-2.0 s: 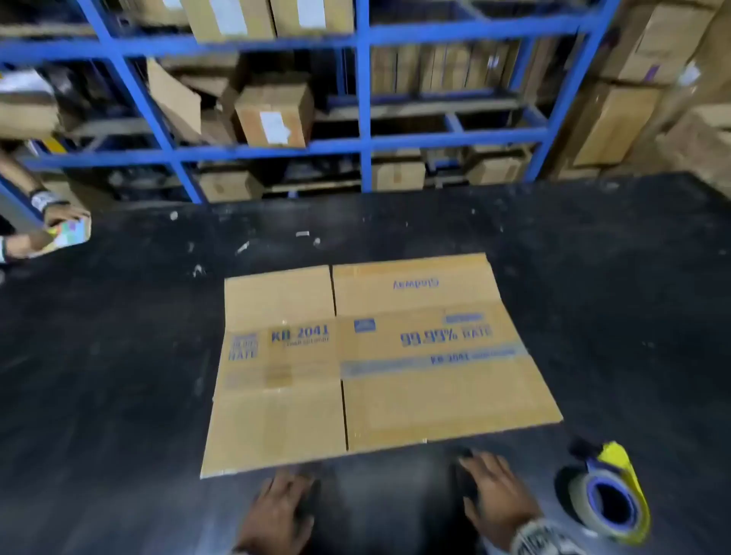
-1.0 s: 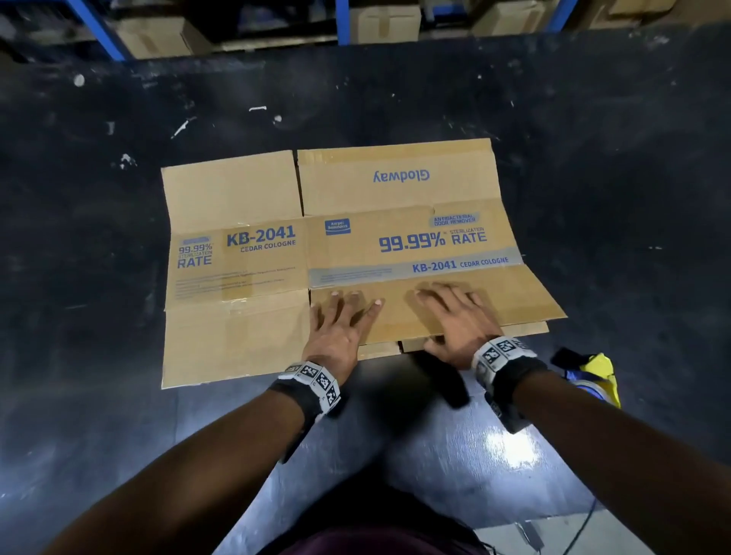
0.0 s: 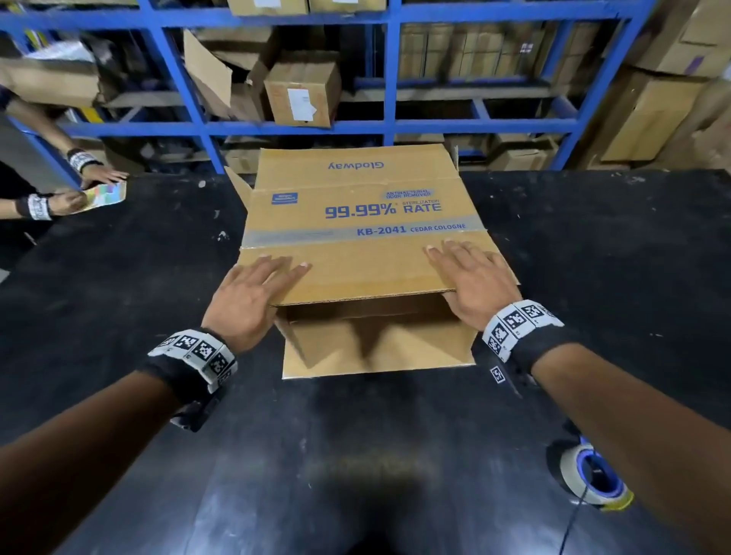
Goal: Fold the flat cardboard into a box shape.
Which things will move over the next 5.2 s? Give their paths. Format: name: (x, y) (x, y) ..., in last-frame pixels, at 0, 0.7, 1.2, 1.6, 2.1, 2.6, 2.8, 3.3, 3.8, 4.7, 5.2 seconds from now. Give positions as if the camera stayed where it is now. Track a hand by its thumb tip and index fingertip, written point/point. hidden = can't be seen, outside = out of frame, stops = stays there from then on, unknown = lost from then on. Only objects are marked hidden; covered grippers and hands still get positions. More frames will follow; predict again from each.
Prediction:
brown cardboard box with blue print: (371, 257) (380, 251) (382, 250) (382, 249) (380, 250) (377, 243) (375, 247) (375, 245) (376, 301) (375, 317) (375, 315)
left hand: (262, 306)/(304, 264) (281, 317)/(312, 265) (321, 320)/(314, 267) (302, 395)/(301, 365) (309, 367)/(295, 346) (304, 352)/(291, 333) (293, 331)/(281, 323) (255, 214)/(222, 264) (260, 328)/(263, 354) (286, 329)/(256, 297) (303, 332)/(264, 299)
right hand: (445, 292)/(433, 247) (478, 312)/(472, 264) (458, 312)/(460, 267) (455, 382)/(456, 364) (449, 357)/(463, 341) (456, 343)/(470, 329) (465, 324)/(480, 316) (497, 216)/(526, 253) (488, 316)/(519, 355) (463, 327)/(486, 288) (453, 330)/(490, 298)

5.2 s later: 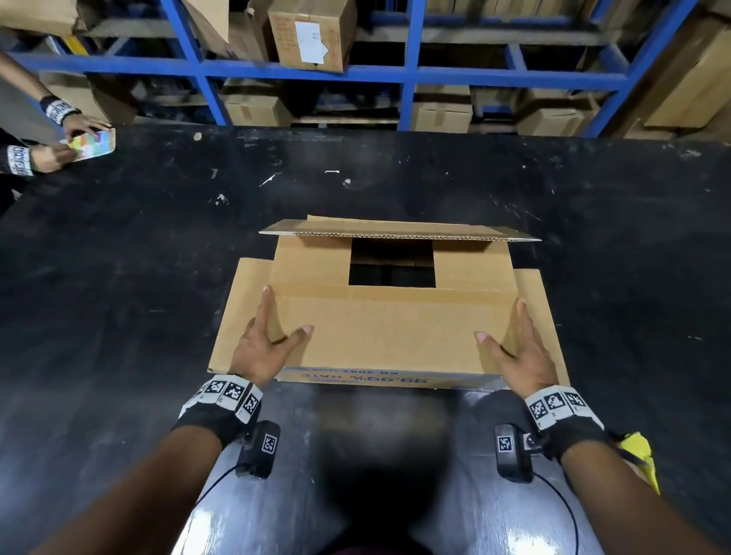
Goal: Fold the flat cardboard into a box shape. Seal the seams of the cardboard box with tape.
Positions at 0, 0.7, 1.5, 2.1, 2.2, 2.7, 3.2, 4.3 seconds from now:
brown cardboard box with blue print: (391, 309) (393, 301) (397, 286) (392, 278) (393, 261) (388, 322) (379, 329) (379, 329)
yellow and blue tape dispenser: (637, 460) (637, 460) (637, 460) (637, 460) (637, 460) (637, 460) (637, 460) (630, 476)
left hand: (310, 326)/(265, 285) (317, 307)/(292, 258) (304, 222)/(289, 209) (310, 231)/(286, 204) (313, 223)/(287, 192) (314, 309)/(287, 266) (318, 308)/(294, 269) (462, 334)/(451, 294)
right hand: (479, 333)/(523, 298) (478, 309)/(503, 268) (502, 235)/(514, 215) (482, 237)/(506, 208) (479, 230)/(508, 197) (468, 314)/(503, 273) (469, 315)/(500, 279) (628, 480)/(672, 467)

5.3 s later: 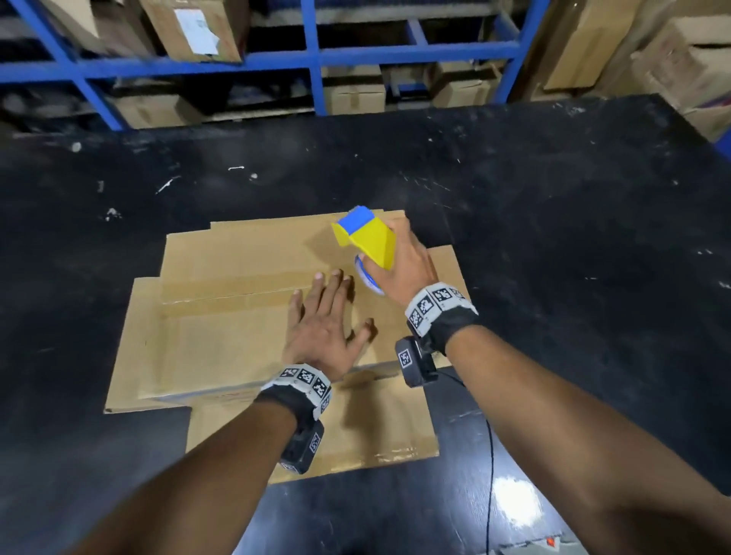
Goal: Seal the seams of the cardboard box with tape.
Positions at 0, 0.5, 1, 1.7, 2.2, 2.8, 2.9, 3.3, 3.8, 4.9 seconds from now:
yellow and blue tape dispenser: (368, 246) (308, 251) (150, 236) (38, 280) (40, 279) (22, 283) (16, 283) (18, 279) (7, 283) (89, 264)
left hand: (367, 319)/(346, 279) (212, 319)/(200, 284) (213, 324)/(198, 287) (151, 316)/(162, 301) (134, 287)/(132, 270) (142, 298)/(137, 275) (145, 298)/(137, 277) (130, 296)/(111, 284) (147, 307)/(142, 294) (183, 322)/(179, 273)
right hand: (364, 256)/(385, 230) (358, 266)/(380, 238) (283, 224)/(295, 217) (188, 299)/(183, 258) (191, 297)/(184, 257) (170, 300)/(157, 262) (165, 301)/(156, 266) (171, 296)/(165, 262) (168, 300)/(166, 265) (233, 293)/(215, 257)

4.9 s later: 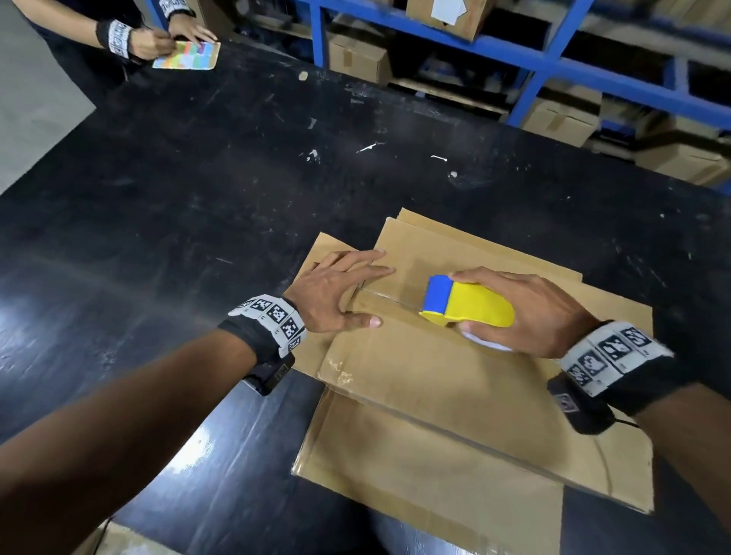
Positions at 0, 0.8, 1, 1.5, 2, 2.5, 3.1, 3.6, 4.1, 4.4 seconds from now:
yellow and blue tape dispenser: (468, 308) (575, 351) (582, 352) outside (730, 420) outside outside outside outside outside
left hand: (380, 321)/(394, 267) (502, 372)/(504, 292) (502, 380)/(505, 299) (499, 383)/(516, 304) (502, 386)/(536, 310) (660, 457)/(645, 408) outside outside (699, 310)/(722, 289) (665, 285)/(678, 271)
right hand: (463, 330)/(453, 279) (576, 377)/(556, 317) (584, 381)/(563, 321) outside outside/(694, 381) (722, 457)/(708, 419) outside outside outside outside

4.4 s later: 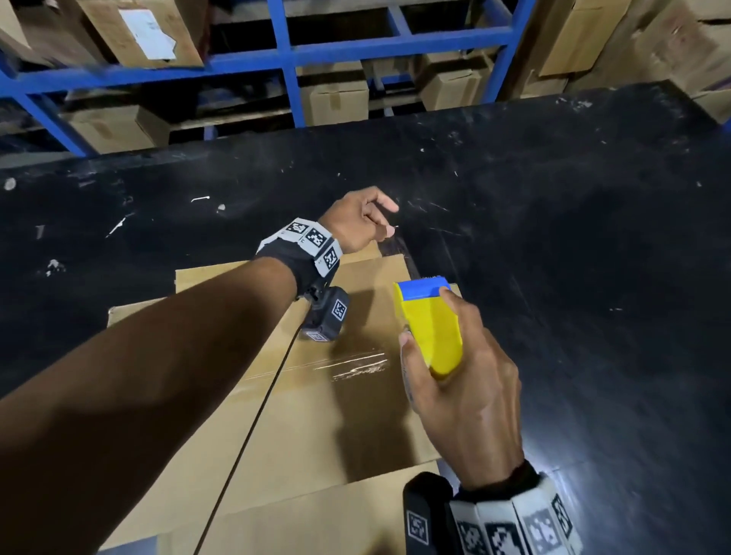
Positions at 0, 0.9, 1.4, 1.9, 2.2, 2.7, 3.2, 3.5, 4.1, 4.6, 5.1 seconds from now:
brown cardboard box with blue print: (268, 406) (268, 406) (268, 406) (268, 406) (268, 406) (268, 406) (268, 406) (277, 417) (320, 422) (317, 413) (317, 413)
yellow and blue tape dispenser: (429, 325) (417, 323) (411, 326) (477, 541) outside (463, 525) outside outside (258, 539) outside outside
left hand: (390, 235)/(393, 216) (383, 251)/(391, 246) (384, 501)/(371, 355) (376, 487)/(372, 355) (376, 485)/(373, 355) (422, 475)/(428, 391) (441, 473)/(426, 389) (295, 478)/(289, 417) outside/(224, 473) (113, 502)/(136, 461) (115, 474)/(127, 436)
right hand: (406, 338)/(441, 294) (397, 330)/(426, 294) (399, 334)/(426, 298) outside/(482, 493) outside/(491, 511) (458, 538)/(475, 498) outside/(502, 513) outside/(462, 519) outside/(262, 498) outside outside

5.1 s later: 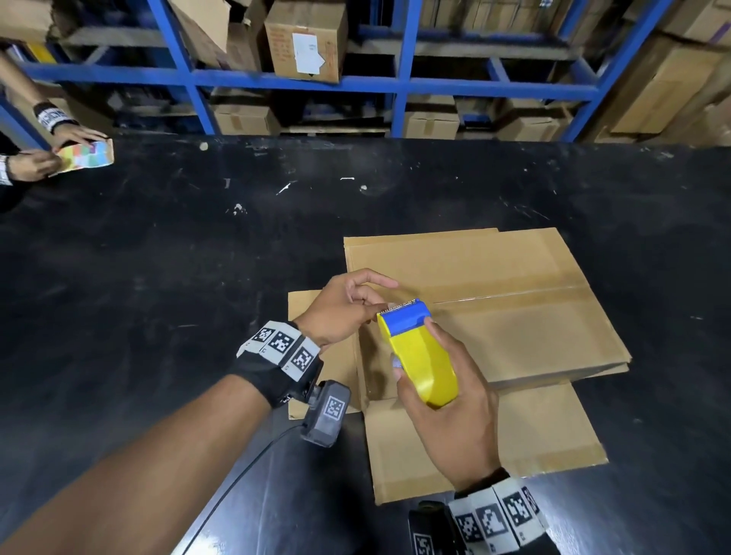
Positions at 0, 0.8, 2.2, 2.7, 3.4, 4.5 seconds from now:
yellow and blue tape dispenser: (418, 352) (377, 268) (381, 330) (402, 449) (402, 504) (593, 474)
left hand: (391, 310)/(395, 290) (357, 225)/(363, 209) (359, 250)/(373, 250) (360, 250)/(373, 250) (358, 248)/(372, 248) (456, 387)/(439, 344)
right hand: (402, 371)/(433, 323) (356, 285)/(389, 255) (363, 347)/(394, 314) (376, 478)/(411, 427) (391, 497)/(408, 469) (592, 477)/(601, 462)

